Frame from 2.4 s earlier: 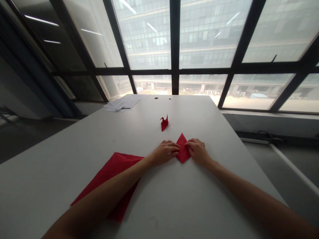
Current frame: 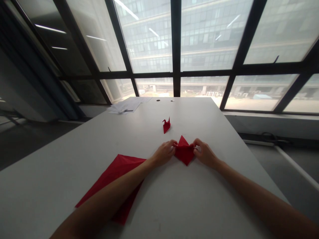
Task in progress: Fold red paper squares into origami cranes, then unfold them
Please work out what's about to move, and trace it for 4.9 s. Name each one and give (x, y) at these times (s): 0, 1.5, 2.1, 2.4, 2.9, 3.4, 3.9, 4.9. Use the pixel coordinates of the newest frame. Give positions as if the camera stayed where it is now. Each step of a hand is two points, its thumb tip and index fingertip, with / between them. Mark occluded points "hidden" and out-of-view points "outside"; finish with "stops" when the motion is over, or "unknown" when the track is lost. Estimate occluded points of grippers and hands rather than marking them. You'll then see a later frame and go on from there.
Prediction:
partly folded red origami paper: (184, 151) (183, 149) (183, 149) (182, 149) (180, 150) (181, 153) (181, 152) (178, 152)
right hand: (196, 150)/(193, 148) (195, 147)/(189, 144) (194, 148)/(188, 146) (193, 148)/(187, 142) (190, 150)/(185, 147) (189, 152)/(186, 151) (189, 150)/(184, 149) (187, 155)/(180, 150)

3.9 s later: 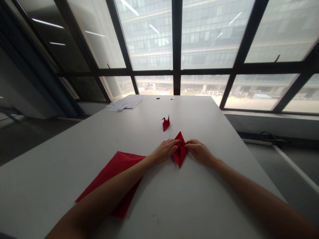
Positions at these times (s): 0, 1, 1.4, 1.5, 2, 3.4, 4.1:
left hand: (178, 146)/(182, 141) (176, 144)/(179, 137) (170, 141)/(174, 131) (169, 141)/(174, 133) (174, 146)/(180, 139) (174, 142)/(177, 140) (175, 143)/(178, 144)
right hand: (188, 148)/(183, 147) (186, 153)/(179, 148) (184, 156)/(178, 149) (184, 156)/(178, 149) unknown

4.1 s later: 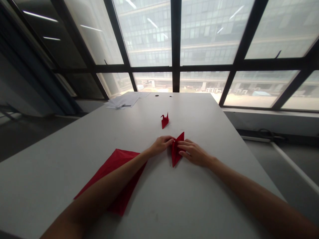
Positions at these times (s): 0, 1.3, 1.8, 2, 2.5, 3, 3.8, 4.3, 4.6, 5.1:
partly folded red origami paper: (177, 149) (179, 151) (181, 151) (181, 148) (177, 144) (178, 143) (177, 143) (172, 155) (171, 155) (173, 152)
left hand: (173, 140)/(176, 141) (180, 152)/(184, 140) (177, 148)/(183, 141) (178, 149)/(183, 141) (174, 146)/(174, 136) (176, 150)/(179, 139) (174, 144)/(175, 134) (170, 156)/(174, 147) (169, 156)/(173, 147) (165, 156)/(174, 151)
right hand: (179, 153)/(175, 151) (182, 151)/(180, 151) (183, 151)/(181, 152) (184, 146)/(180, 146) (177, 158)/(176, 145) (180, 157)/(176, 143) (180, 157)/(177, 143) (176, 155)/(172, 156) (176, 156)/(171, 152) (178, 154)/(174, 146)

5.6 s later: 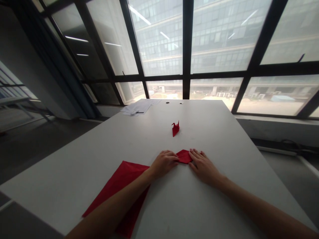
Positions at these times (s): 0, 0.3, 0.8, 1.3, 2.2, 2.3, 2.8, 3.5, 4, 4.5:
partly folded red origami paper: (184, 157) (184, 158) (183, 158) (183, 157) (185, 159) (185, 160) (186, 160) (184, 160) (184, 158) (184, 167)
left hand: (179, 164)/(181, 161) (179, 162)/(181, 161) (179, 162)/(180, 162) (178, 161)/(180, 162) (179, 160)/(182, 160) (178, 160)/(182, 160) (182, 167)/(187, 156) (178, 174)/(178, 156) (187, 179)/(188, 161) (181, 165)/(183, 161)
right hand: (190, 163)/(188, 152) (190, 164)/(188, 153) (189, 166)/(184, 157) (188, 167)/(184, 158) (192, 160)/(187, 158) (192, 160)/(187, 159) (192, 163)/(186, 163) (186, 168)/(184, 157) (186, 167)/(184, 158) (191, 159)/(189, 165)

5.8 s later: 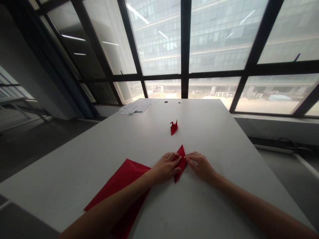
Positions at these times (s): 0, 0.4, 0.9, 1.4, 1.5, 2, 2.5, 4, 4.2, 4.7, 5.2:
left hand: (181, 169)/(184, 157) (180, 161)/(184, 159) (183, 169)/(188, 162) (184, 175)/(188, 165) (184, 175)/(188, 165) (181, 174)/(188, 166) (182, 174)/(187, 165) (179, 165)/(184, 163) (178, 164)/(182, 165) (176, 160)/(182, 158) (176, 155)/(180, 157)
right hand: (187, 159)/(183, 160) (184, 164)/(180, 164) (185, 165)/(181, 154) (184, 164)/(183, 151) (185, 162)/(185, 149) (185, 162)/(185, 149) (190, 155)/(191, 145) (187, 161)/(183, 150) (187, 162)/(183, 152) (187, 163)/(183, 151) (191, 154)/(186, 153)

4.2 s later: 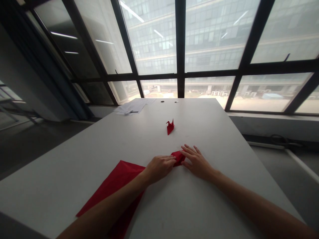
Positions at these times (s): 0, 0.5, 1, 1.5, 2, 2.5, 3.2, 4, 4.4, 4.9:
left hand: (174, 164)/(178, 165) (172, 160)/(178, 158) (172, 155)/(176, 157) (175, 163)/(182, 158) (175, 169)/(181, 157) (177, 169)/(179, 160) (174, 160)/(179, 157) (178, 174)/(180, 157) stops
right hand: (183, 161)/(179, 152) (183, 163)/(179, 151) (186, 153)/(182, 152) (187, 154)/(185, 156) (184, 159)/(177, 153) (182, 162)/(179, 159) (180, 168)/(174, 157) (184, 162)/(187, 149) (181, 168)/(177, 157) (181, 165)/(178, 161)

